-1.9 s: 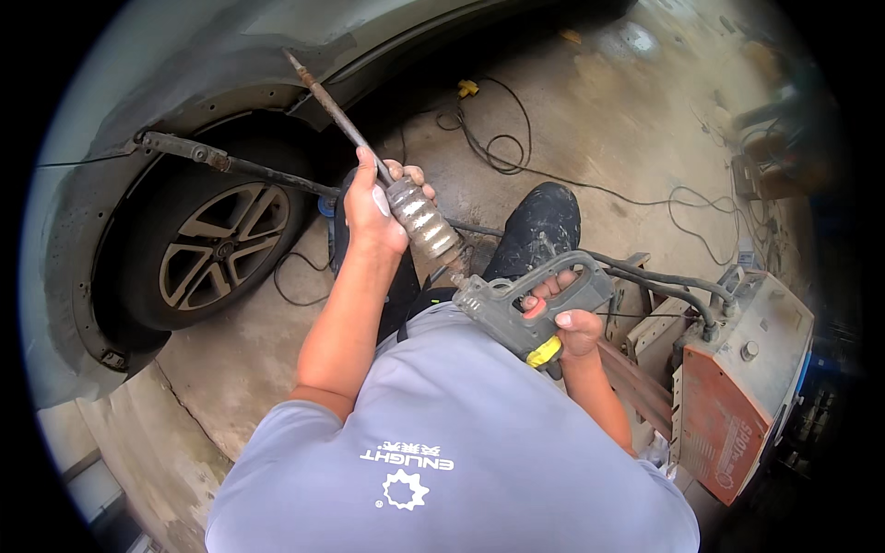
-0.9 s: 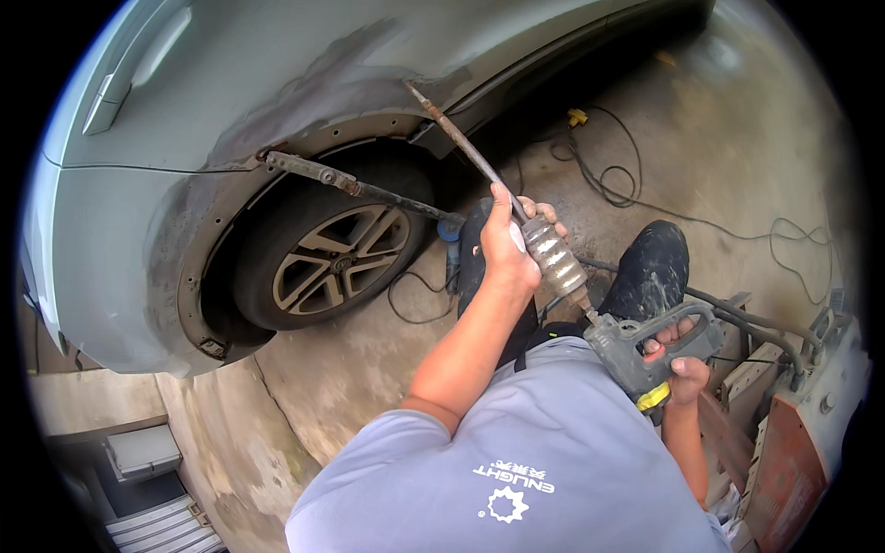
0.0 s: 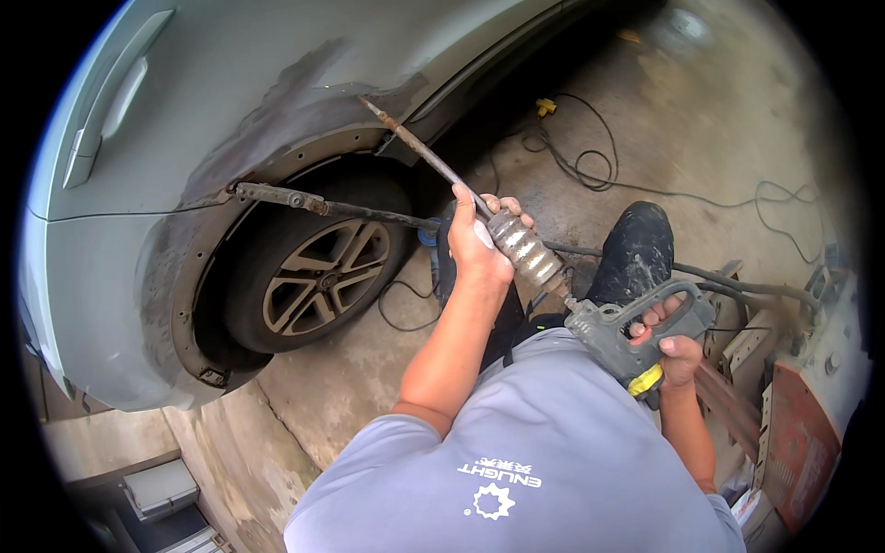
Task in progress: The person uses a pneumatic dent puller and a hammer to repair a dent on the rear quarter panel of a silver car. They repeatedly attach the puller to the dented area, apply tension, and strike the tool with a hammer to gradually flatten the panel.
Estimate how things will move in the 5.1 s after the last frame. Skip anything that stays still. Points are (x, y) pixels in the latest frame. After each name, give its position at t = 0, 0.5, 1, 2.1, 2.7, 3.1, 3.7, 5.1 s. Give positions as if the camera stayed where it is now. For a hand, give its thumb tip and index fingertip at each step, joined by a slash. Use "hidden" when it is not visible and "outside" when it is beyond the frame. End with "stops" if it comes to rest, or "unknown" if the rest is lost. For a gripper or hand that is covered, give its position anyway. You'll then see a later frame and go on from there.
metal slide hammer with ribbed weight: (506, 229) (471, 191) (498, 241) (484, 245) (497, 239) (500, 231) (495, 225) (472, 193)
left hand: (452, 189)/(491, 210) (442, 155)/(479, 168) (449, 197)/(484, 222) (439, 196)/(472, 221) (447, 194)/(483, 215) (448, 190)/(485, 209) (447, 183)/(482, 203) (420, 155)/(458, 168)

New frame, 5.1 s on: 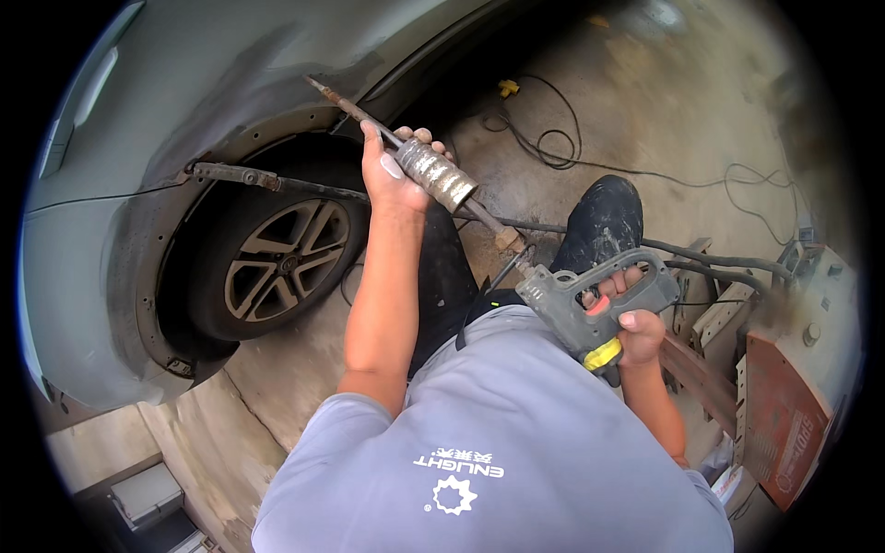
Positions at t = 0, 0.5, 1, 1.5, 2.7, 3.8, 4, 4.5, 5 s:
metal slide hammer with ribbed weight: (422, 163) (442, 205) (436, 223) (427, 220) (441, 203) (426, 229) (421, 231) (421, 228) (429, 217)
left hand: (370, 127)/(407, 138) (390, 163)/(424, 184) (395, 174)/(419, 197) (385, 175)/(414, 196) (379, 161)/(422, 172) (389, 181)/(412, 206) (381, 185)/(407, 209) (376, 179)/(406, 203) (384, 173)/(414, 194)
right hand: (628, 320)/(631, 284) (644, 323)/(637, 268) (631, 318)/(624, 272) (631, 318)/(621, 269) (627, 315)/(621, 272) (625, 313)/(614, 266) (625, 316)/(617, 273) (622, 316)/(622, 288) (612, 310)/(613, 281)

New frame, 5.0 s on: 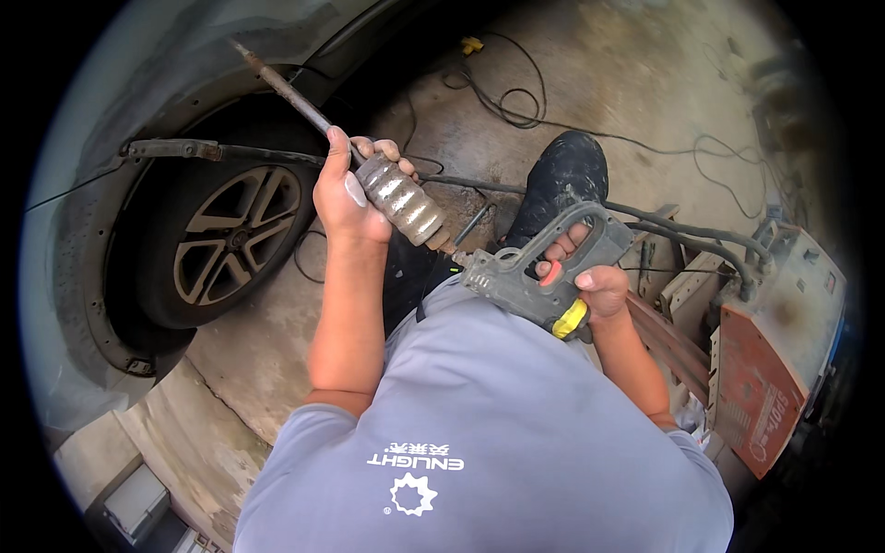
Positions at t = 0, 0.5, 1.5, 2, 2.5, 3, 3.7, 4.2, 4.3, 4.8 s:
metal slide hammer with ribbed weight: (382, 180) (389, 176) (345, 212) (358, 199) (365, 197) (375, 182) (347, 138) (370, 192) (362, 200) (361, 206)
left hand: (331, 133)/(365, 154) (332, 130)/(369, 150) (294, 162)/(324, 187) (307, 151)/(342, 172) (309, 147)/(345, 167) (318, 136)/(357, 155) (297, 89)/(335, 103) (316, 144)/(358, 166) (308, 153)/(345, 178) (306, 158)/(345, 181)
right hand: (586, 280)/(586, 249) (591, 286)/(588, 234) (596, 278)/(586, 232) (592, 281)/(584, 236) (590, 283)/(581, 243) (587, 285)/(575, 237) (591, 284)/(579, 239) (597, 279)/(582, 237) (597, 278)/(581, 237) (593, 273)/(575, 229)

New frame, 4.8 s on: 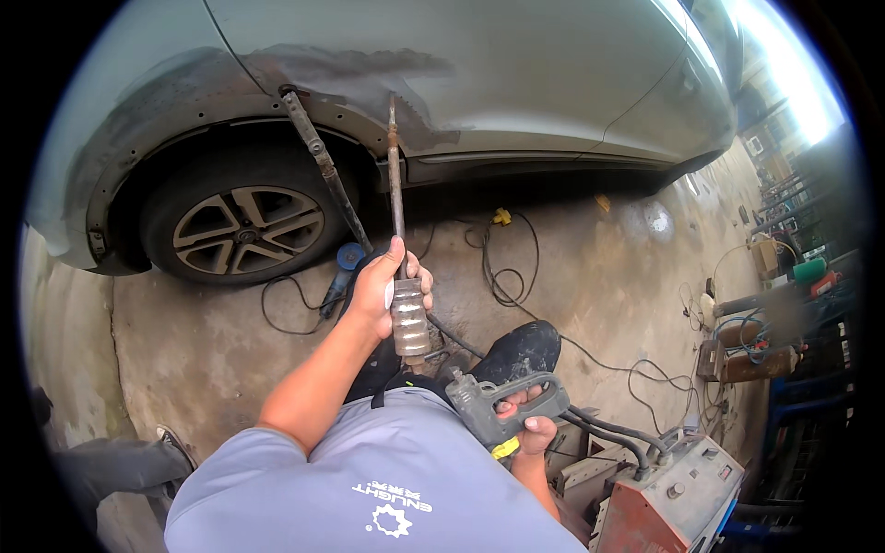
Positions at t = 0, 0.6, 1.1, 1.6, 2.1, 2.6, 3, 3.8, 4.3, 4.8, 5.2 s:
metal slide hammer with ribbed weight: (407, 297) (409, 293) (420, 287) (426, 289) (417, 237) (415, 293) (407, 293) (404, 293) (420, 288) stops
left hand: (394, 237)/(407, 273) (393, 235)/(410, 270) (402, 227)/(421, 262) (404, 230)/(426, 265) (401, 182)/(424, 212) (397, 234)/(413, 270) (395, 237)/(405, 270) (390, 232)/(406, 267) (402, 228)/(422, 262) stops

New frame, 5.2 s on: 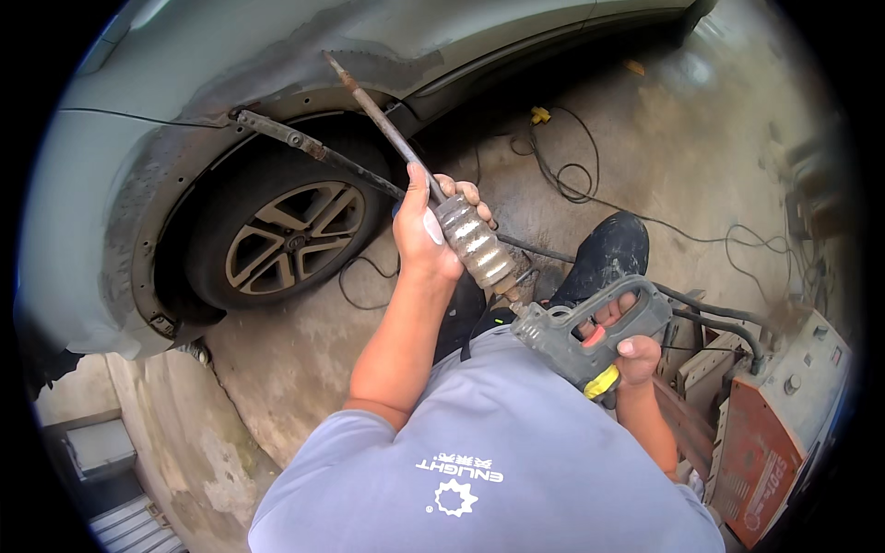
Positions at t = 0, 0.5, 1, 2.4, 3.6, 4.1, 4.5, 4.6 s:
metal slide hammer with ribbed weight: (458, 220) (536, 301) (471, 229) (454, 213) (462, 209) (458, 209) (423, 154) (465, 188)
gray spot welding gun with red trigger: (581, 340) (614, 373) (597, 351) (585, 341) (594, 345) (598, 348) (602, 339) (605, 333)
left hand: (405, 166)/(445, 190) (533, 250)/(535, 272) (423, 174)/(461, 202) (399, 162)/(439, 186) (399, 160)/(443, 183) (397, 158)/(441, 181) (373, 102)/(407, 117) (432, 127)/(448, 146)
right hand: (626, 345)/(622, 299) (652, 379)/(643, 320) (637, 363)/(634, 308) (633, 352)/(625, 298) (639, 357)/(645, 309) (645, 358)/(651, 314) (649, 361)/(651, 300) (652, 358)/(655, 300)

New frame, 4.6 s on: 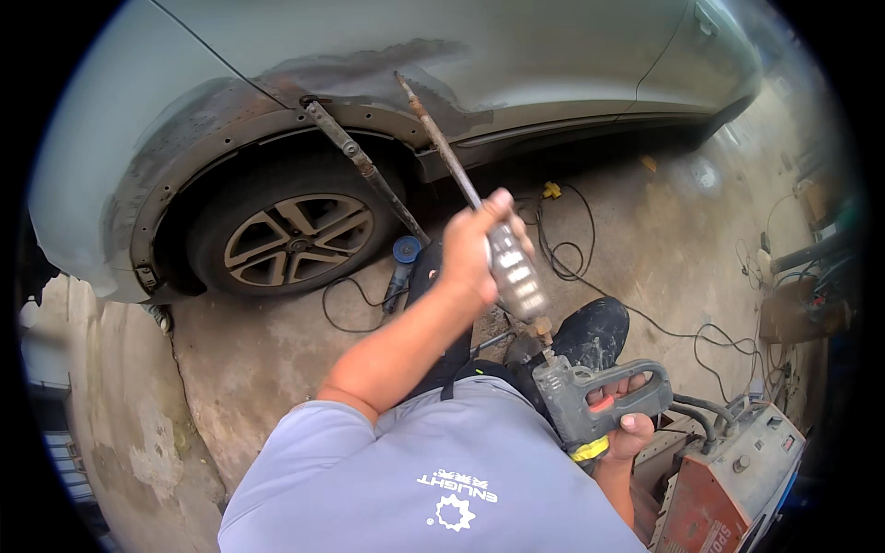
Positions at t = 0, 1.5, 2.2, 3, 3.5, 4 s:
metal slide hammer with ribbed weight: (503, 249) (460, 286) (467, 278) (477, 283) (487, 279) (472, 275)
gray spot welding gun with red trigger: (588, 398) (574, 408) (566, 409) (568, 409) (568, 406) (564, 403)
left hand: (492, 187)/(498, 208) (426, 218)/(454, 258) (432, 208)/(462, 250) (440, 211)/(471, 256) (447, 200)/(476, 234) (434, 208)/(469, 245)
right hand: (624, 425)/(635, 377) (609, 421)/(614, 388) (604, 420)/(611, 399) (605, 421)/(614, 393) (605, 424)/(609, 380) (602, 420)/(605, 376)

